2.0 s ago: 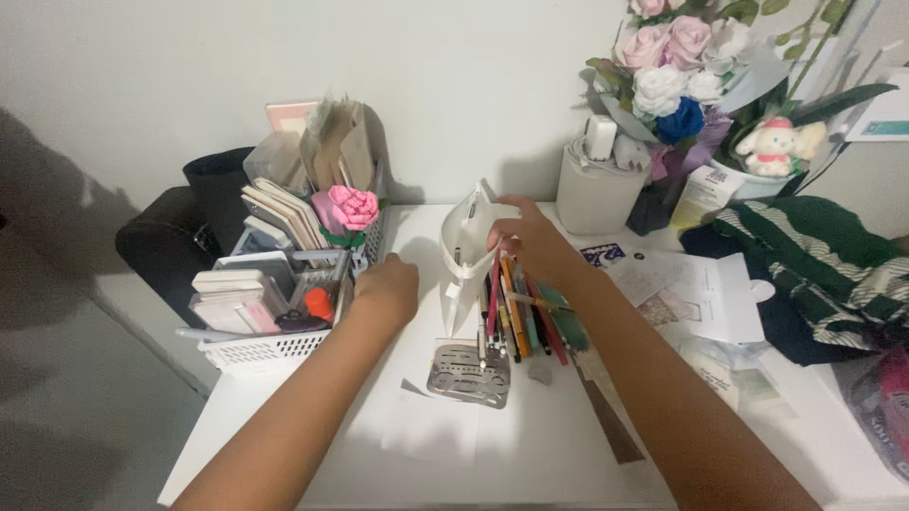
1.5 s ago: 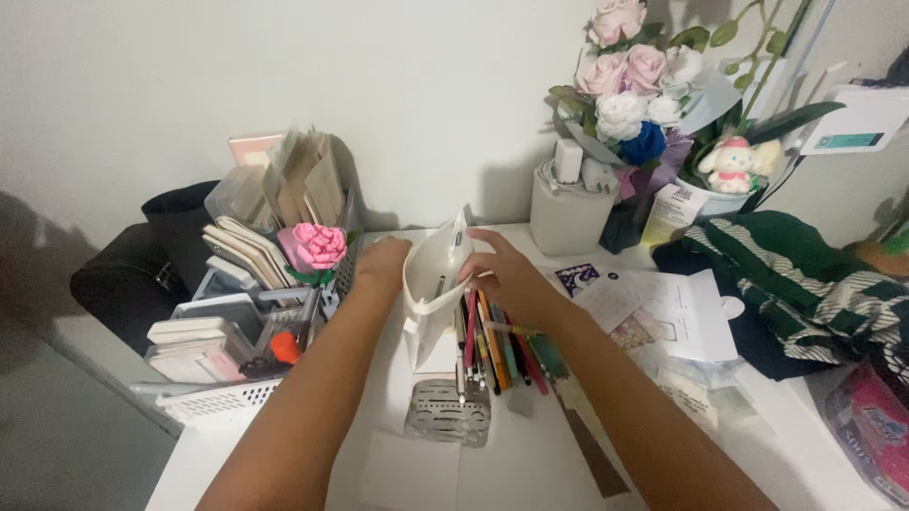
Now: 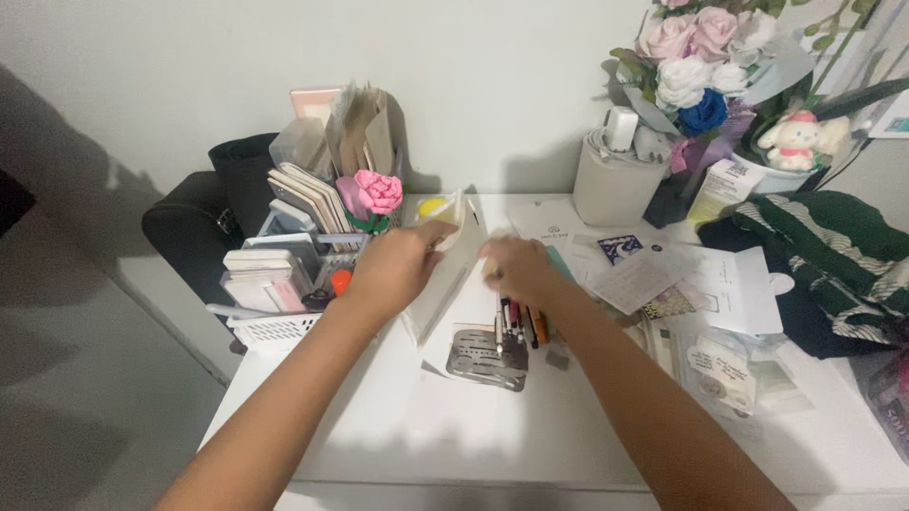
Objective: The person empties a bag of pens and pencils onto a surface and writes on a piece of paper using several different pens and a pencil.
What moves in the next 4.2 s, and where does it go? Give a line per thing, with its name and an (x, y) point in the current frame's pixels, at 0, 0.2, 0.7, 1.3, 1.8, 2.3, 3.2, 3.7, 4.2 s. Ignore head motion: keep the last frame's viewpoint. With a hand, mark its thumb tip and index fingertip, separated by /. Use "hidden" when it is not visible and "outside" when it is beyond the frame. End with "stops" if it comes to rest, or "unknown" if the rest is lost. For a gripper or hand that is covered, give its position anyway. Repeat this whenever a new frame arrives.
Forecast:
white mesh pencil pouch: (446, 263) (447, 268) (440, 281) (434, 252) (441, 250) (457, 245) (436, 261) stops
small white sheet of paper: (452, 403) (452, 403) (452, 403) (452, 403) (452, 403) (452, 403) (452, 403) (452, 403) (429, 406)
cream and yellow pen: (549, 290) (549, 290) hidden hidden hidden (545, 294) (453, 264) (429, 280) (389, 356)
small beige eraser: (490, 268) (513, 224) (451, 245) hidden hidden hidden hidden hidden hidden
left hand: (439, 259)/(448, 228) (441, 257)/(446, 238) (450, 294)/(455, 282) (449, 288)/(449, 280) (434, 266)/(440, 247) (414, 262)/(445, 254) (486, 300)/(483, 299) (464, 297)/(460, 313) (447, 347)/(434, 345)
right hand: (488, 280)/(481, 259) (510, 236)/(521, 210) (455, 250)/(446, 244) (465, 247)/(466, 245) (505, 269)/(505, 271) (553, 299)/(557, 292) (490, 305)/(485, 314) (495, 368)/(478, 339) (458, 428)/(447, 410)

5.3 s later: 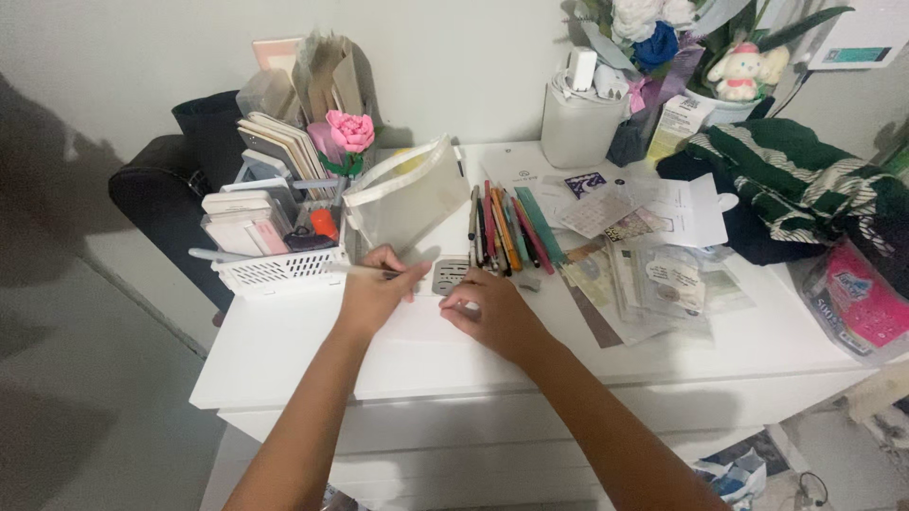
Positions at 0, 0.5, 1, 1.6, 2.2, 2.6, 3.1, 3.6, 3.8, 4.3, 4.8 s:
small white sheet of paper: (422, 319) (419, 320) (420, 320) (417, 316) (485, 252) (497, 213) (476, 260) (427, 320) (430, 323) stops
cream and yellow pen: (372, 271) (379, 272) (390, 269) (374, 262) (397, 242) (408, 200) (398, 232) (383, 280) (396, 271) (385, 267) (396, 270)
left hand: (423, 265)/(402, 275) (413, 266)/(394, 281) (420, 274)/(399, 286) (406, 264)/(395, 278) (441, 226)/(435, 212) (454, 181)/(444, 167) (439, 220)/(433, 206) (413, 255)/(423, 249) (428, 254)/(433, 268) (416, 271)/(405, 285) (422, 274)/(404, 286)
right hand: (445, 316)/(450, 311) (443, 319)/(442, 307) (444, 317)/(445, 306) (438, 324)/(445, 300) (494, 234)/(499, 232) (512, 184)/(503, 188) (495, 238)/(494, 238) (450, 321)/(443, 304) (446, 320)/(444, 306) (453, 314)/(457, 310) (453, 313)/(456, 309)

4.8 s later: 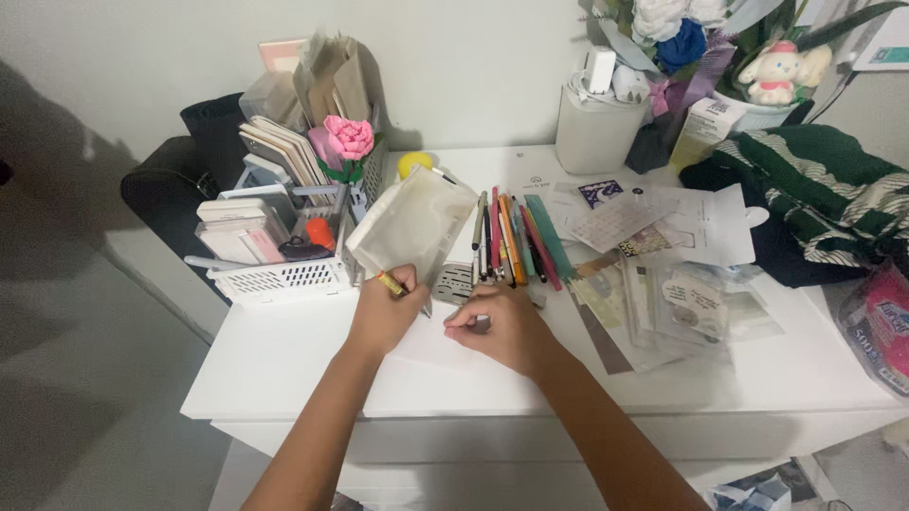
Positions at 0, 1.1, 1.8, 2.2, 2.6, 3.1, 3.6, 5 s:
white mesh pencil pouch: (413, 224) (413, 224) (413, 224) (414, 210) (398, 187) (414, 194) (415, 169) (408, 191)
cream and yellow pen: (393, 284) (396, 241) (423, 250) (520, 142) (450, 111) hidden hidden hidden
pink pen: (494, 229) (494, 229) (494, 229) (494, 229) (494, 229) (494, 229) (483, 211) (401, 264)
left hand: (421, 288)/(402, 300) (403, 211)/(416, 235) (422, 218)/(439, 241) (399, 237)/(373, 197) (407, 227)/(421, 195) (401, 220)/(417, 200) (393, 226)/(411, 206) (445, 273)/(487, 273)
right hand: (449, 333)/(454, 328) (485, 252)/(488, 248) (477, 258)/(475, 253) (572, 153)/(566, 151) (506, 62)/(497, 72) (493, 171)/(494, 169) (480, 244)/(501, 224) (460, 300)/(457, 323)

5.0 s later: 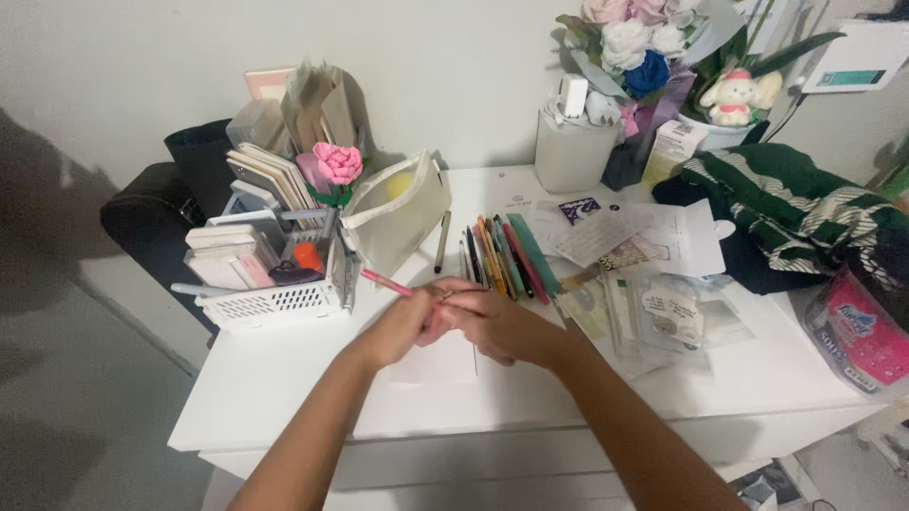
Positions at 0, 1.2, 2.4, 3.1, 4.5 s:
small white sheet of paper: (435, 361) (417, 356) stops
pink pen: (391, 284) (375, 298) (384, 279) (411, 276) (391, 182)
left hand: (434, 291)/(474, 290) (406, 306)/(382, 314) (373, 252)/(408, 275) (403, 248)/(434, 273) (395, 231)/(396, 219)
right hand: (448, 317)/(446, 339) (441, 372)/(440, 347) (481, 292)/(478, 286) (467, 286)/(461, 286) (416, 186)/(412, 183)

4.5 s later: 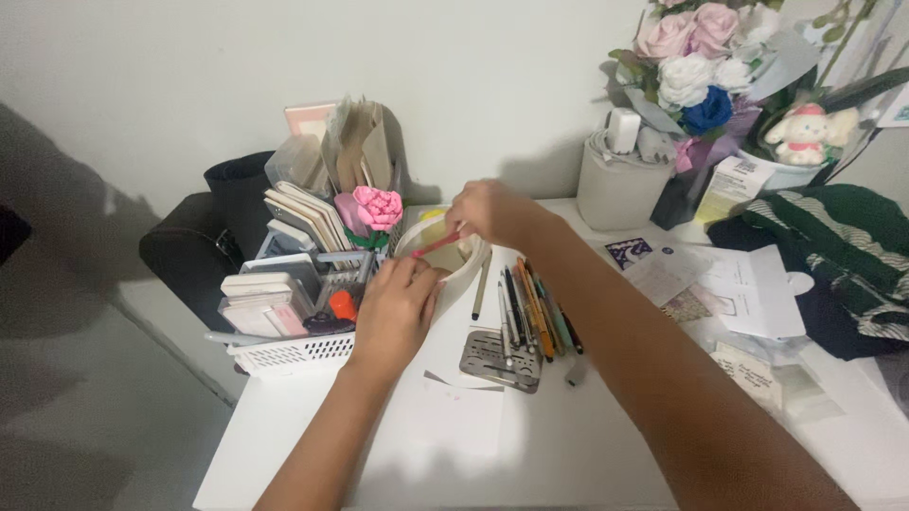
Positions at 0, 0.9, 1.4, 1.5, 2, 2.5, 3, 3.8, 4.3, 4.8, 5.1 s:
small white sheet of paper: (460, 416) (460, 416) (460, 416) (460, 416) (460, 416) (465, 427) (466, 435) (473, 433) stops
pink pen: hidden (574, 306) (457, 305) (449, 308) (437, 342) (427, 369) (430, 370) (398, 365) (457, 379) (457, 375) (461, 388)
left hand: (439, 290)/(441, 277) (491, 341)/(514, 342) (499, 315)/(501, 329) (490, 307)/(489, 333) (451, 321)/(468, 336) (452, 366)/(434, 385) (457, 371)/(433, 387) (420, 325)/(424, 350) (456, 349)/(458, 367) (445, 339)/(463, 361) (465, 348)/(481, 367)
right hand: (460, 234)/(455, 231) (592, 340)/(616, 355) (502, 346)/(502, 341) (499, 345)/(501, 347) (515, 430)/(518, 411) (498, 435)/(502, 417) (498, 440)/(504, 427) (531, 382)/(534, 367) (520, 382)/(520, 367) (521, 377)/(521, 363) (513, 384)/(509, 376)

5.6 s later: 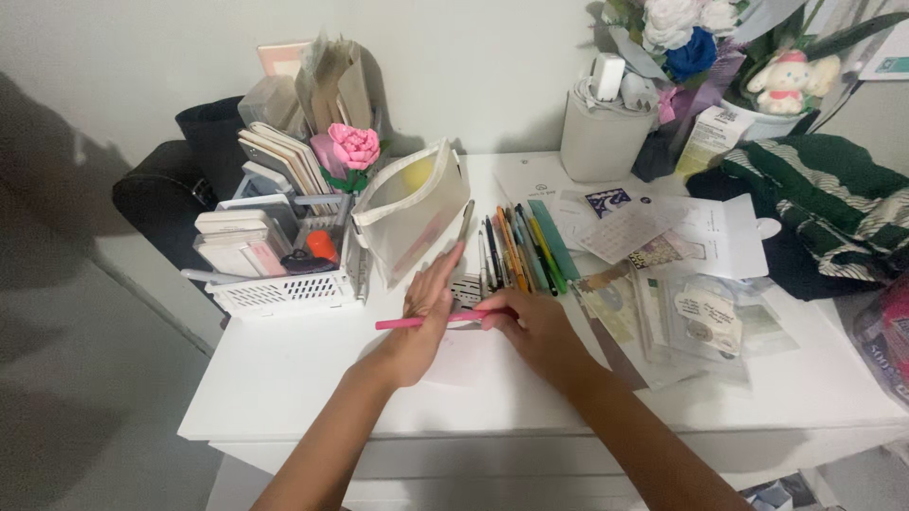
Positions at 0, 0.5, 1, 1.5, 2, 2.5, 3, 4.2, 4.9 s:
pink pen: (438, 319) (509, 182) (398, 201) hidden hidden hidden hidden hidden hidden
orange pen: (511, 250) (511, 250) (511, 250) (503, 224) (418, 239) (416, 281) (376, 268) (422, 297) (389, 288)
left hand: (447, 288)/(453, 243) (408, 242)/(396, 199) (405, 236)/(415, 212) (410, 245)/(422, 231) (473, 255)/(478, 271) (456, 264)/(489, 268) (455, 273)/(422, 293) (459, 317)/(434, 327) (455, 294)/(434, 314)
right hand: (487, 319)/(481, 311) (553, 186)/(544, 183) (424, 184)/(416, 187) (513, 253)/(511, 249) (485, 263)/(478, 271) (469, 312)/(460, 301) (476, 357)/(481, 346) (486, 350)/(490, 346) (475, 378)/(497, 348)

